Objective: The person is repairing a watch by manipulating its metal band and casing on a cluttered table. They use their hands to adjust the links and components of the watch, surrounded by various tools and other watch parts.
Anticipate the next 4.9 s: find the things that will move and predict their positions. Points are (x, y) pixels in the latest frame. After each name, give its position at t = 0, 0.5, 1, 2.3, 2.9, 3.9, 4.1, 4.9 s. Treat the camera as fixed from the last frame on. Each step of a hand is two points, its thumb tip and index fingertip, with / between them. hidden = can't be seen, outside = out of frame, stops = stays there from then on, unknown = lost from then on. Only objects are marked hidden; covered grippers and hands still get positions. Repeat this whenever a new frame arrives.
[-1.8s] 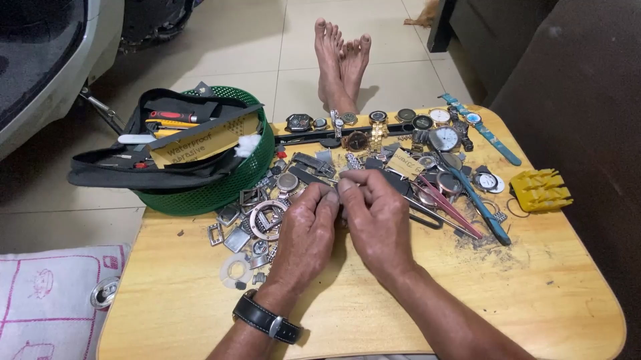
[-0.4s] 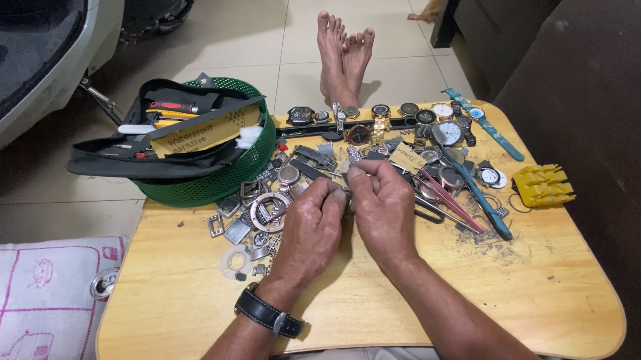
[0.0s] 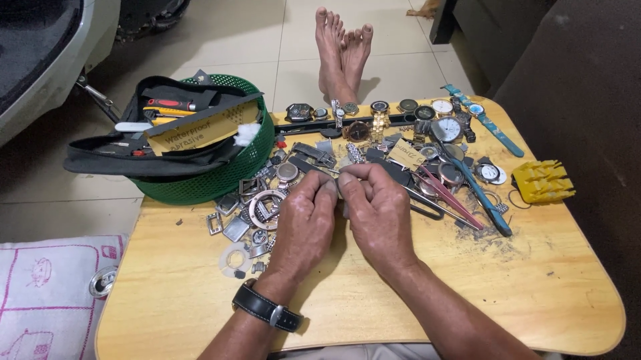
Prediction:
right hand: (347, 178)/(343, 174) (350, 176)/(344, 173) (353, 174)/(347, 169) (356, 164)/(351, 159) (355, 170)/(352, 163) (350, 174)/(349, 166) stops

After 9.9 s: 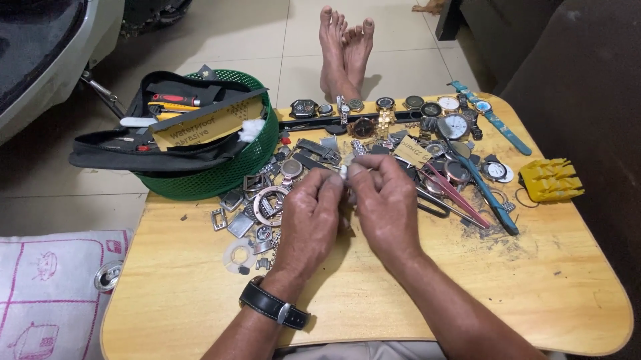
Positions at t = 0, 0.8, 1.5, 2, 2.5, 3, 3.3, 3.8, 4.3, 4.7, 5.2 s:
thin round metal watch case: (344, 183) (332, 185) (335, 190) (338, 191) (340, 191) (342, 192) (341, 191) (340, 173) (326, 174) (326, 174) hidden
large silver bezel ring: (272, 205) (272, 205) (272, 205) (272, 205) (272, 205) (272, 205) (272, 205) (272, 205) (277, 197) (280, 190) (319, 166)
left hand: (332, 176)/(349, 187) (311, 168)/(329, 178) (321, 177)/(334, 179) (321, 177)/(336, 181) (324, 178)/(339, 179) (327, 177)/(341, 180) (328, 175)/(341, 177) (331, 156)/(336, 160) (302, 177)/(293, 158) (286, 196)/(262, 157) (332, 166)/(304, 122)
right hand: (358, 168)/(354, 163) (344, 167)/(342, 170) (346, 169)/(347, 165) (349, 172)/(350, 169) (349, 171)/(350, 169) (352, 172)/(352, 169) (350, 177)/(351, 173) (366, 166)/(366, 163) (358, 174)/(361, 167) stops

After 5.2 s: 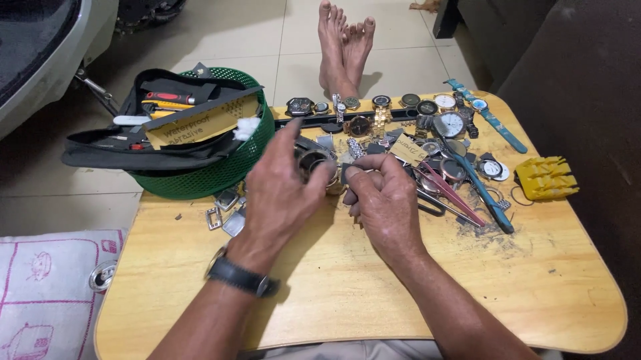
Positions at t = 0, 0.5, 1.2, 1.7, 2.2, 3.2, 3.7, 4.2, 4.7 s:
small dark sandpaper piece: (346, 173) (344, 174) (344, 173) (343, 174) (341, 173) (341, 174) (343, 170) (358, 167) (374, 163)
square studded watch case: hidden hidden (306, 157) (317, 164) stops
left hand: (328, 165)/(299, 121) (301, 204)/(272, 201) (308, 163)/(300, 155) (265, 239)/(263, 228) (253, 197)/(256, 184) (237, 219)/(234, 210) (270, 209)/(262, 190) (304, 175)/(295, 154) (308, 189)/(307, 173)
right hand: (352, 174)/(355, 166) (349, 174)/(350, 167) (349, 172)/(351, 165) (351, 172)/(352, 167) (348, 172)/(350, 166) (348, 173)/(349, 167) (350, 171)/(353, 160) (345, 172)/(345, 168) (385, 162)/(382, 157)

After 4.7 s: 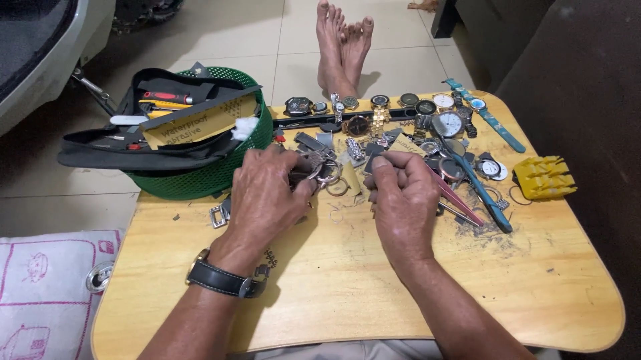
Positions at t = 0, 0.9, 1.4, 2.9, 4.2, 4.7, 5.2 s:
small dark sandpaper piece: (372, 163) (390, 168) (385, 175) (384, 172) (390, 165) hidden hidden
pink tweezers: (453, 197) (453, 197) (453, 197) (453, 197) (453, 197) (467, 221) (456, 208)
left hand: (305, 189)/(305, 172) (380, 187)/(380, 174) (380, 190)/(393, 163) (385, 154)/(389, 139) (378, 142)/(373, 141) (367, 132)/(367, 131) (356, 155)/(358, 161)
right hand: (383, 162)/(380, 157) (399, 166)/(393, 163) (393, 173)/(388, 170) (394, 171)/(388, 169) (403, 159)/(398, 159) (396, 163)/(397, 168) (397, 163)/(395, 167)

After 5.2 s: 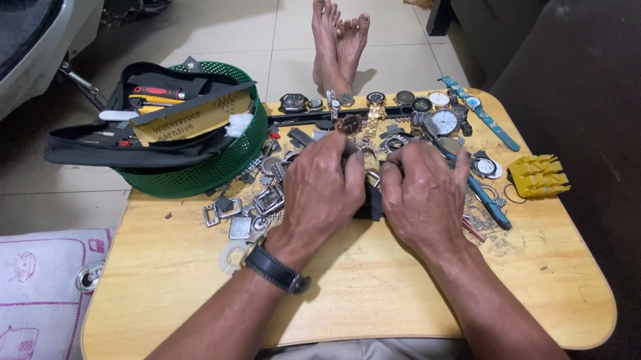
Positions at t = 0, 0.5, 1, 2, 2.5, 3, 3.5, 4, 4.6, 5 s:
small silver watch case: hidden hidden (338, 183) (335, 185) (326, 178) (324, 172) (324, 173) (324, 173) (325, 173) (330, 176)
left hand: (352, 154)/(354, 161) (344, 181)/(351, 178) (332, 190)/(338, 181) (334, 205)/(338, 184) (325, 199)/(326, 177) stops
right hand: (393, 163)/(391, 166) (384, 163)/(379, 164) (351, 179)/(347, 173) (348, 178)/(343, 171) (348, 180)/(342, 174) (346, 184)/(339, 177) (337, 186)/(331, 177) (338, 188)/(334, 182) (337, 190)/(332, 183) (344, 184)/(341, 178)

